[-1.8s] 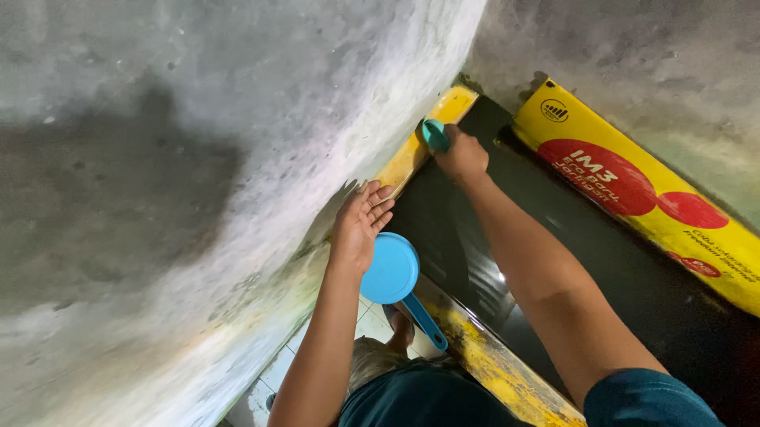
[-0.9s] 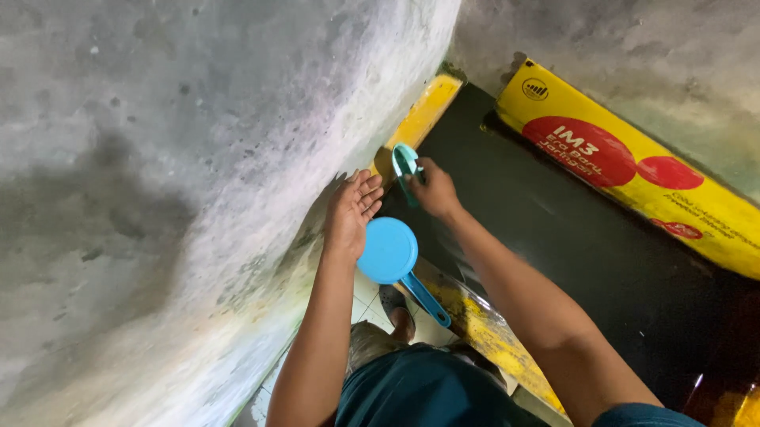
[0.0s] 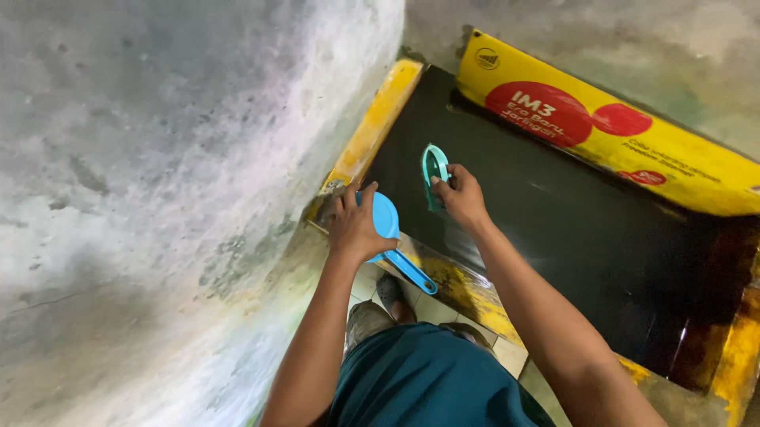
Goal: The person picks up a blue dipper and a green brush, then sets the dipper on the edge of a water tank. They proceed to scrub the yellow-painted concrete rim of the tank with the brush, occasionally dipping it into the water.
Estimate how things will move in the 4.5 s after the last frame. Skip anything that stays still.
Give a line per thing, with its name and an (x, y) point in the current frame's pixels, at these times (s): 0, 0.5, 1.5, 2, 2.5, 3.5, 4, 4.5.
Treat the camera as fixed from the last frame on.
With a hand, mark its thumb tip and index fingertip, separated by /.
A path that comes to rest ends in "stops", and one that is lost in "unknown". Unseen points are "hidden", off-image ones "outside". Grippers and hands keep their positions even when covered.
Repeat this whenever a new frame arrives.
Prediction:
blue plastic dipper: (380, 228) (447, 233) (596, 255) (659, 303) (701, 366) (731, 387) (752, 391) (734, 382)
green scrub brush: (436, 174) (517, 212) (607, 303) (676, 367) outside outside outside outside
left hand: (393, 247)/(374, 184) (462, 252)/(443, 186) (631, 288)/(630, 211) (717, 352)/(737, 274) outside outside outside outside
right hand: (433, 179)/(437, 173) (516, 216)/(520, 209) (614, 310)/(608, 300) (689, 377)/(678, 368) outside outside outside outside

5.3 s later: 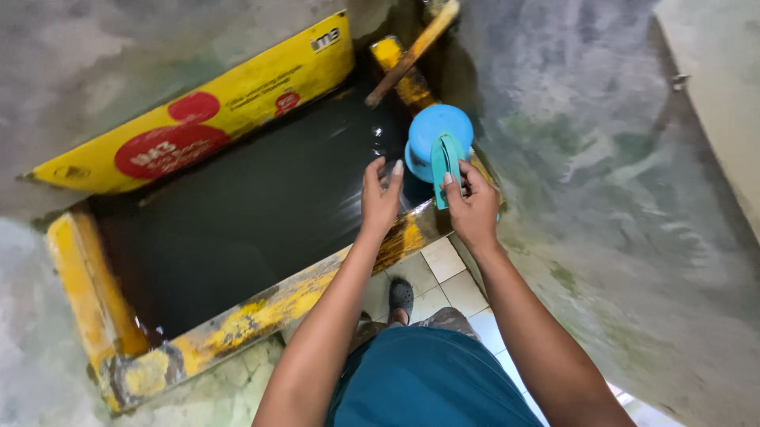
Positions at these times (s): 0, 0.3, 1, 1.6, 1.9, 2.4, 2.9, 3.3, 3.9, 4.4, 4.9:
green scrub brush: (446, 167) (390, 193) (326, 253) (260, 314) (279, 300) (289, 299) (343, 251) (275, 318) (353, 245) (267, 322) (300, 279)
left hand: (400, 166)/(382, 158) (350, 216)/(346, 209) (269, 306)/(283, 298) (215, 340)/(236, 329) (223, 352)/(244, 343) (232, 359)/(253, 347) (237, 361)/(257, 349) (242, 367)/(255, 355) (266, 363)/(282, 349) (233, 372)/(245, 361) (229, 368)/(243, 357)
right hand: (448, 175)/(450, 161) (392, 196)/(397, 183) (324, 261)/(333, 245) (261, 328)/(268, 307) (273, 314)/(286, 293) (283, 312)/(296, 295) (338, 263)/(352, 247) (278, 335)/(286, 313) (348, 261)/(362, 245) (277, 334)/(276, 313) (294, 295)/(309, 273)

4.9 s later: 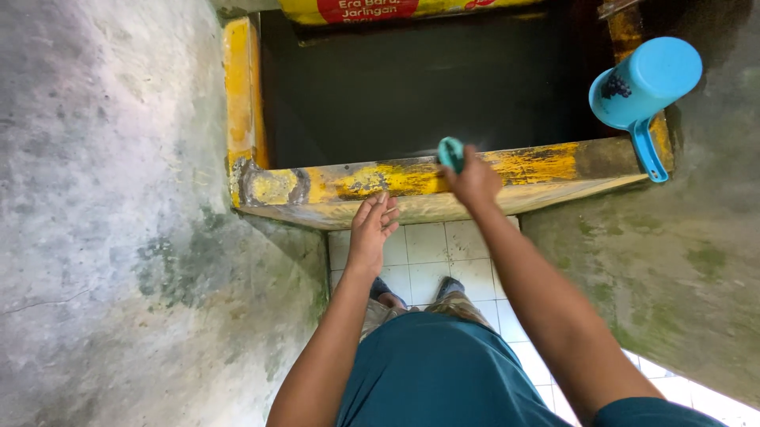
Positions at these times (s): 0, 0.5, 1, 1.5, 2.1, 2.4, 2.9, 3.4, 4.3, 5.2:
green scrub brush: (451, 155) (401, 169) (412, 164) (431, 154) (374, 164) (420, 149) (299, 180) (377, 160) (284, 172) (254, 162)
left hand: (382, 200)/(389, 198) (362, 204)/(370, 203) (356, 198)/(365, 197) (350, 200)/(361, 199) (312, 205)/(324, 201) (309, 205)/(322, 202) (271, 216)/(282, 210) (284, 208)/(299, 203) (235, 227)/(251, 219) (230, 210)/(246, 203)
right hand: (439, 167)/(461, 154) (396, 184)/(412, 165) (408, 179)/(422, 158) (425, 168)/(442, 152) (369, 176)/(383, 159) (412, 161)/(430, 146) (300, 199)/(308, 177) (369, 173)/(388, 159) (281, 190)/(296, 168) (259, 178)/(259, 151)

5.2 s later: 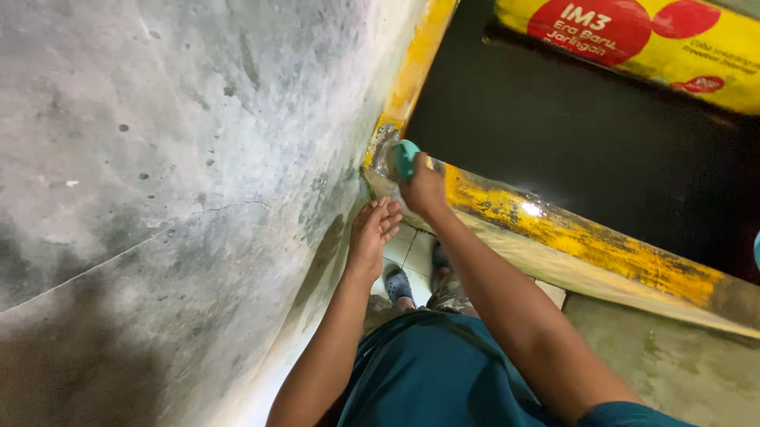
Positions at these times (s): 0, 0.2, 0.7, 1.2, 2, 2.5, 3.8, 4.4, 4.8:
green scrub brush: (407, 160) (399, 160) (469, 178) (402, 146) (450, 166) (381, 166) (392, 157) (402, 126) (395, 164)
left hand: (382, 202)/(391, 199) (382, 199)/(391, 197) (396, 192)/(403, 190) (376, 196)/(384, 194) (395, 185)/(402, 181) (371, 190)/(380, 187) (377, 178)/(383, 175) stops
right hand: (402, 176)/(418, 153) (399, 181)/(409, 160) (463, 193)/(480, 175) (401, 166)/(414, 144) (446, 186)/(462, 165) (390, 182)/(386, 160) (403, 171)/(394, 147) (407, 147)/(409, 116) (407, 181)/(400, 155)

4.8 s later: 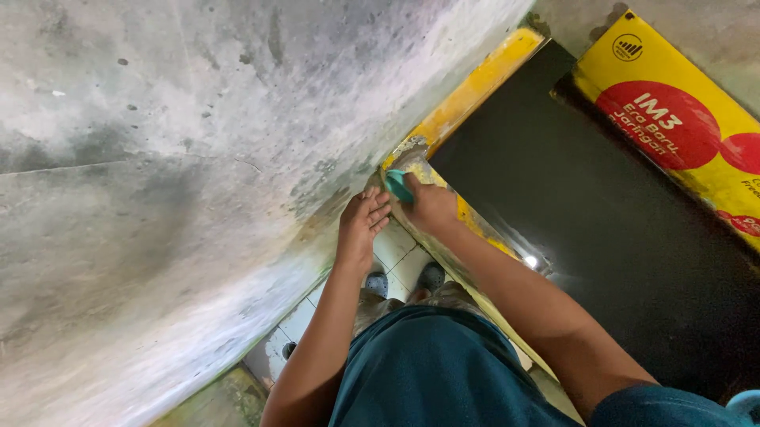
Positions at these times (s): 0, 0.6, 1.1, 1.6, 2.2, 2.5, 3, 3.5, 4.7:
green scrub brush: (399, 185) (413, 151) (392, 181) (433, 139) (405, 175) (411, 169) (406, 162) (415, 145) (438, 119)
left hand: (370, 194)/(379, 190) (370, 196)/(378, 194) (372, 196)/(382, 194) (376, 199)/(384, 197) (390, 195)/(398, 195) (389, 195)/(396, 195) (385, 197)/(392, 194) (385, 178)/(393, 175) (392, 144)/(402, 143)
right hand: (404, 206)/(408, 179) (411, 170)/(424, 146) (398, 203)/(401, 174) (422, 146)/(446, 128) (427, 179)/(406, 170) (428, 168)/(411, 150) (396, 170)/(418, 161) (406, 148)/(410, 158) (438, 126)/(436, 131)

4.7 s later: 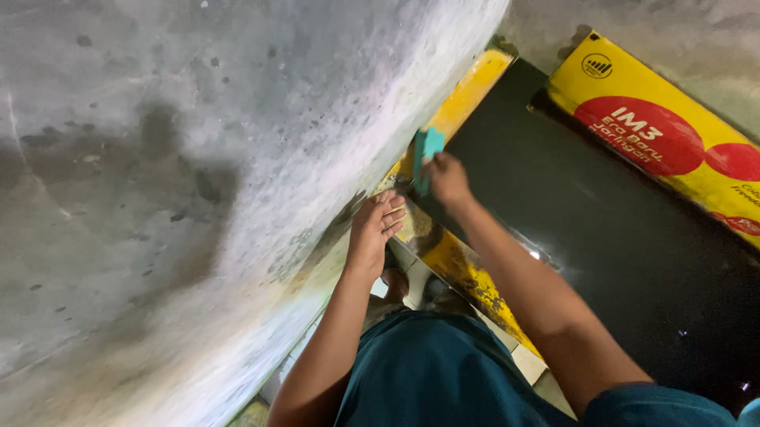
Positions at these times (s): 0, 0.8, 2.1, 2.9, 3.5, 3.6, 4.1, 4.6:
green scrub brush: (426, 155) (405, 185) (447, 139) (451, 146) (509, 58) (510, 57) (486, 108) (513, 70)
left hand: (384, 200)/(393, 193) (387, 196)/(397, 192) (413, 176)/(421, 177) (443, 154)/(452, 157) (459, 146)/(467, 149) (464, 138)/(472, 141) (488, 108)/(494, 113) (496, 96)/(502, 102)
right hand: (427, 163)/(426, 167) (407, 205)/(406, 204) (454, 147)/(458, 154) (458, 165)/(461, 150) (515, 62)/(513, 69) (509, 67)/(509, 73) (492, 126)/(495, 116) (518, 80)/(522, 72)

